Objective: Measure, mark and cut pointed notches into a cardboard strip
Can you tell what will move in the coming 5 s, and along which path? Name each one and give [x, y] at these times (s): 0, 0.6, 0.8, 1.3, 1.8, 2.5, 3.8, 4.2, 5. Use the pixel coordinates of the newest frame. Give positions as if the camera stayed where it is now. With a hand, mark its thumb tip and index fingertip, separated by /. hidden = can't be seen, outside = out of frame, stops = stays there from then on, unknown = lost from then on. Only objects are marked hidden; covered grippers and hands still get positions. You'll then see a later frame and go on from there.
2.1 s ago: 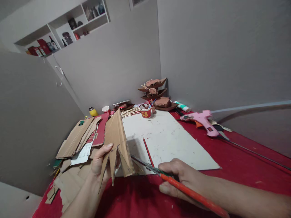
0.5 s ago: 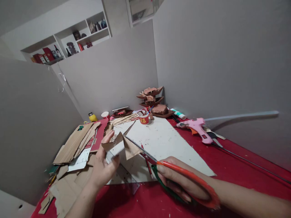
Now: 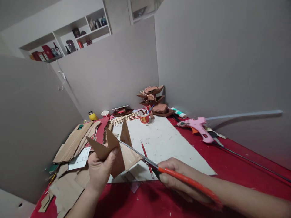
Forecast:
notched cardboard strip: [117, 153] [123, 170] [124, 172] [125, 176] [128, 181] [122, 181] [129, 180] [128, 180] [123, 183]
green and orange scissors: [155, 167] [156, 168] [157, 163] [156, 154] [157, 154] [156, 155] [161, 155] [159, 153] [161, 157]
left hand: [119, 152]/[115, 150] [114, 143]/[110, 138] [115, 144]/[113, 140] [120, 148]/[118, 146] [124, 150]/[121, 149] [123, 152]/[122, 151] [123, 151]/[120, 147] [125, 152]/[120, 149] [125, 153]/[123, 152]
right hand: [158, 178]/[173, 187] [164, 180]/[168, 186] [153, 177]/[166, 173] [155, 160]/[163, 157] [154, 160]/[163, 157] [154, 162]/[164, 158] [156, 164]/[167, 157] [157, 158]/[167, 153] [160, 163]/[172, 162]

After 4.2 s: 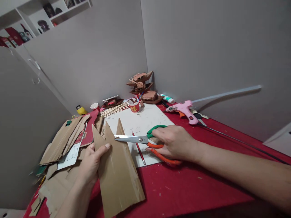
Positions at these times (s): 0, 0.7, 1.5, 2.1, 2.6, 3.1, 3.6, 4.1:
notched cardboard strip: [118, 173] [113, 177] [106, 143] [125, 141] [131, 127] [127, 137] [126, 137] [129, 131]
green and orange scissors: [148, 140] [151, 144] [158, 145] [153, 134] [160, 127] [153, 135] [152, 136] [156, 130]
left hand: [113, 145]/[109, 142] [113, 146]/[112, 145] [102, 142]/[99, 138] [129, 165]/[139, 164] [108, 138]/[109, 129] [136, 154]/[135, 146] [135, 154]/[132, 143] [129, 148]/[131, 150]
right hand: [147, 145]/[156, 140] [149, 150]/[161, 147] [153, 156]/[164, 150] [150, 149]/[156, 152] [152, 144]/[158, 145] [148, 154]/[153, 151] [148, 154]/[155, 153] [149, 146]/[157, 145]

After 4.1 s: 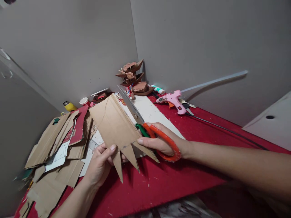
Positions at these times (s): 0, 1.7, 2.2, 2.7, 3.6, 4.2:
notched cardboard strip: [115, 127] [123, 124] [125, 140] [129, 136] [102, 134] [105, 130]
green and orange scissors: [143, 124] [153, 107] [149, 117] [149, 112] [152, 116] [153, 117]
right hand: [136, 141]/[144, 140] [145, 121]/[149, 123] [147, 134]/[153, 133] [148, 127]/[153, 129] [153, 117]/[159, 119] [143, 131]/[133, 130]

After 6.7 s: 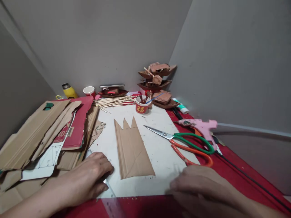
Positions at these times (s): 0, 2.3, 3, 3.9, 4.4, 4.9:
red and black pencil: hidden [187, 151] [158, 162] [161, 153] [174, 152] [172, 155]
clear plastic ruler: [107, 190] [129, 161] [139, 165] [151, 183] [126, 133] [130, 140]
left hand: [101, 184]/[111, 181] [133, 147]/[128, 150] [144, 166]/[140, 176] [146, 179]/[140, 189] [122, 137]/[119, 138] [135, 149]/[125, 149]

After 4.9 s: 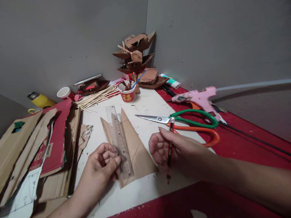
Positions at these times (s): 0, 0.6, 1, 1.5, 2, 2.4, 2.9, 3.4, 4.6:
red and black pencil: [170, 150] [165, 153] [163, 147] [162, 146] [161, 146] [162, 145] [161, 146] [162, 146] [162, 144]
left hand: [125, 155]/[116, 155] [129, 156]/[118, 156] [130, 157]/[119, 157] [129, 157]/[118, 158] [129, 159]/[118, 158] [125, 158]/[119, 159] [124, 158]/[117, 159] [127, 159]/[120, 161] [128, 158]/[121, 159]
right hand: [153, 127]/[151, 152] [155, 124]/[153, 157] [154, 127]/[152, 153] [149, 141]/[151, 154] [149, 142]/[151, 155] [148, 142]/[150, 156] [148, 142]/[150, 157] [149, 143]/[150, 155] [147, 145]/[151, 153]

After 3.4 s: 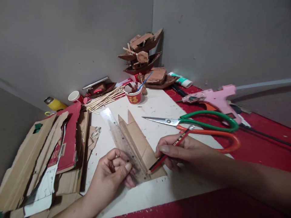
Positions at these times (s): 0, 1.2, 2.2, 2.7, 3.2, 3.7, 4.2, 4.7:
red and black pencil: [170, 150] [171, 149] [174, 146] [173, 146] [169, 142] [162, 139] [163, 144] [162, 147]
clear plastic ruler: [125, 147] [126, 145] [127, 148] [129, 149] stops
left hand: [134, 162]/[128, 163] [135, 161]/[128, 161] [136, 162]/[116, 141] [136, 162]/[117, 137] [135, 161]/[126, 147] [135, 161]/[126, 146] stops
right hand: [156, 147]/[158, 159] [154, 150]/[158, 157] [157, 150]/[165, 157] [158, 149]/[165, 157] [151, 148]/[155, 150] [145, 148]/[144, 147] [147, 150]/[147, 153] [146, 153]/[148, 155]

